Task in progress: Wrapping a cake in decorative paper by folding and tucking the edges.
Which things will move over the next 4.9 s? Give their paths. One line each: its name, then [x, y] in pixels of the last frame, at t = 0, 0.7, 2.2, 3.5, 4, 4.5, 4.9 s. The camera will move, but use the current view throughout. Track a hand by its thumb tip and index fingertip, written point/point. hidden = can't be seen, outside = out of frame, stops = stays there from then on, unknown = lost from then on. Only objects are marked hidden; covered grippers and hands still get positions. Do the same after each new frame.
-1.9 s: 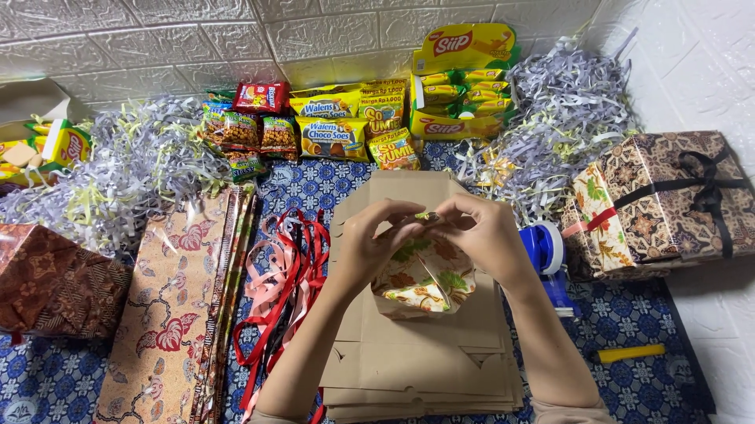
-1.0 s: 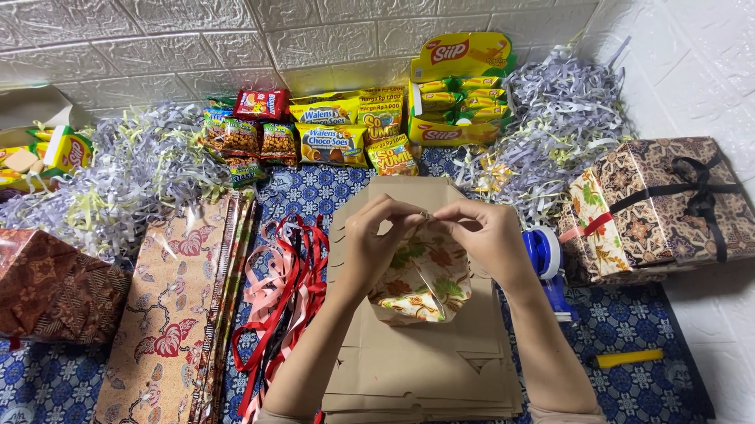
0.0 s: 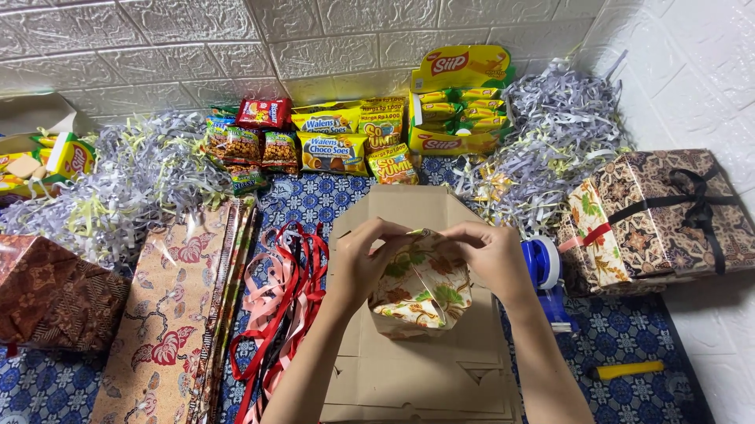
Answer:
cake wrapped in floral paper: [421, 286] [416, 290] [394, 266] [438, 311] [445, 330] [447, 333] [460, 341]
left hand: [408, 235]/[410, 232] [415, 244]/[417, 236] [407, 300]/[388, 283] [416, 274]/[413, 232] [450, 277]/[453, 261] [456, 274]/[454, 258] [452, 266]/[445, 273]
right hand: [449, 243]/[440, 236] [453, 248]/[441, 243] [449, 318]/[473, 286] [472, 285]/[469, 264] [459, 281]/[460, 262] stops

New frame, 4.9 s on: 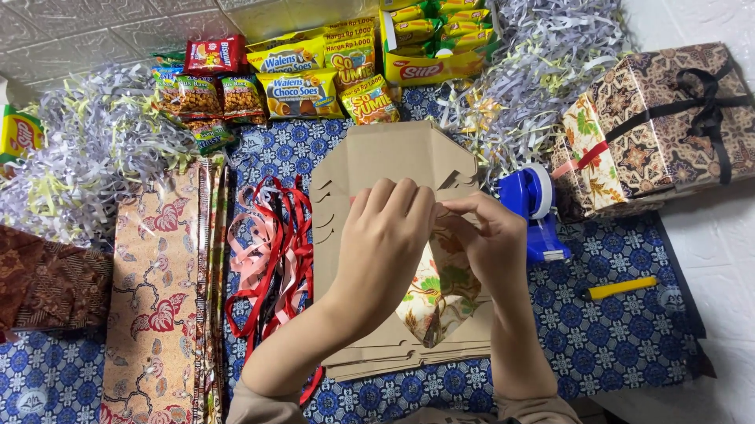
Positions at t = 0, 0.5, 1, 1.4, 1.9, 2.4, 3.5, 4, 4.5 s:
cake wrapped in floral paper: [439, 280] [430, 274] [424, 274] [424, 276] [425, 278] [427, 268] [424, 238] [422, 240] [419, 230]
left hand: [424, 203]/[417, 212] [440, 242]/[437, 201] [426, 230]/[425, 199] [434, 235]/[426, 206] [430, 225]/[425, 204] [412, 228]/[405, 219] [406, 260]/[402, 242] [406, 280]/[398, 263] [413, 286]/[421, 278]
right hand: [438, 214]/[439, 204] [433, 209]/[436, 203] [438, 210]/[437, 202] [433, 210]/[436, 206] [420, 234]/[434, 200] [431, 221]/[429, 224] [441, 303]/[465, 274] [426, 284]/[431, 286] [437, 272]/[425, 279]

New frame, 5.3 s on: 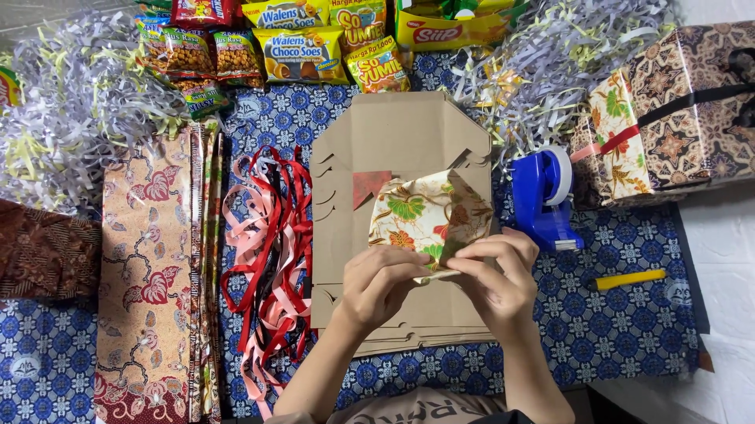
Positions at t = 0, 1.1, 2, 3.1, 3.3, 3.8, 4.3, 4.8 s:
cake wrapped in floral paper: [432, 224] [439, 208] [435, 211] [433, 231] [433, 229] [436, 225] [441, 213] [439, 220]
left hand: [429, 276]/[430, 268] [413, 249]/[404, 232] [431, 273]/[392, 166] [424, 278]/[412, 200] [420, 275]/[415, 206] [431, 266]/[413, 206] [446, 240]/[411, 203] [448, 255]/[417, 207]
right hand: [443, 268]/[449, 266] [467, 247]/[470, 248] [460, 255]/[464, 250] [452, 212]/[438, 225] [454, 215]/[433, 227] [483, 204]/[472, 216] [516, 226]/[505, 221] [479, 226]/[465, 223]

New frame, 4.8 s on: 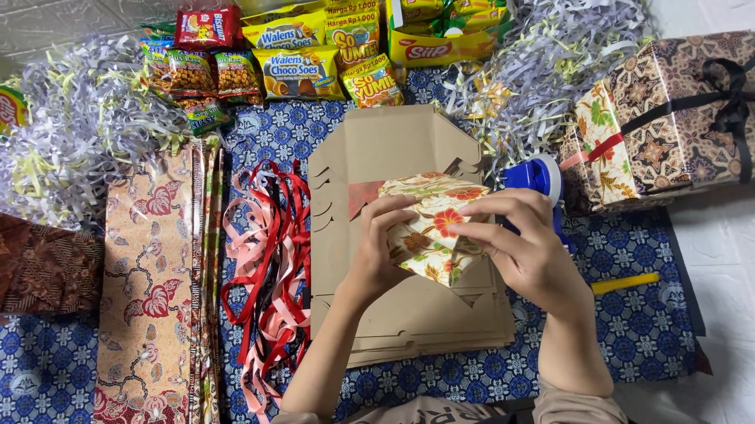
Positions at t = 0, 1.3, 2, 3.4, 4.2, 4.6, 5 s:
cake wrapped in floral paper: [433, 226] [407, 189] [458, 183] [409, 236] [417, 207] [415, 200] [416, 189]
left hand: [443, 261]/[412, 214] [419, 209]/[368, 193] [432, 241]/[431, 213] [402, 277]/[379, 195] [412, 236]/[375, 200] [404, 223]/[369, 197] [412, 234]/[374, 199]
right hand: [470, 231]/[457, 228] [435, 253]/[432, 219] [455, 218]/[527, 195] [444, 284]/[427, 228] [466, 234]/[454, 213] [428, 261]/[440, 240] [437, 231]/[446, 226]

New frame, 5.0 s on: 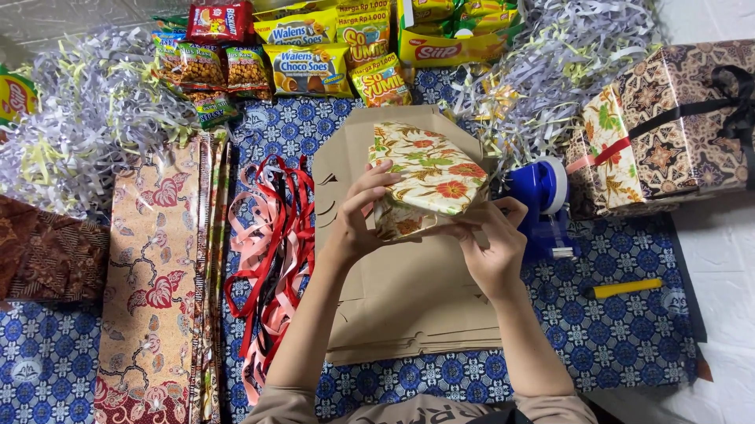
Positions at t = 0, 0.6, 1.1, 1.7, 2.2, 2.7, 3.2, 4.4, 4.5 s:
left hand: [419, 228]/[384, 191] [417, 230]/[381, 186] [416, 231]/[380, 185] [416, 227]/[377, 183] [420, 232]/[379, 183] [417, 235]/[398, 189] [414, 228]/[393, 186] [404, 215]/[405, 194] [403, 216]/[404, 196]
right hand: [445, 226]/[453, 221] [429, 236]/[434, 219] [423, 234]/[435, 231] [428, 246]/[426, 242] [431, 201]/[467, 205] [431, 199]/[434, 208] [413, 232]/[420, 198] [436, 244]/[453, 194] [479, 206]/[493, 161]

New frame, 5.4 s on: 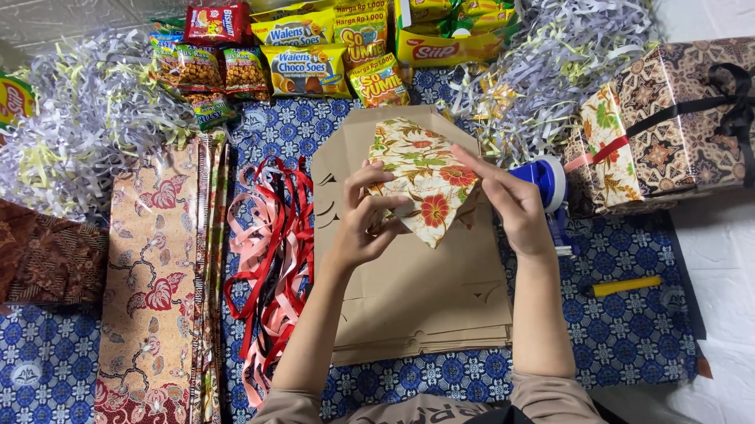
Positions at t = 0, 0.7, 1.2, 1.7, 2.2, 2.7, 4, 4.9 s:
left hand: [409, 223]/[403, 201] [402, 216]/[396, 197] [405, 213]/[401, 193] [410, 208]/[391, 173] [407, 219]/[407, 177] [410, 222]/[422, 202] [415, 237]/[424, 228] [401, 214]/[411, 193]
right hand: [480, 179]/[456, 155] [468, 206]/[466, 176] [427, 243]/[448, 192] [420, 213]/[408, 204] [425, 219]/[408, 216] [425, 235]/[418, 224] [503, 212]/[493, 204] [468, 218]/[468, 224]

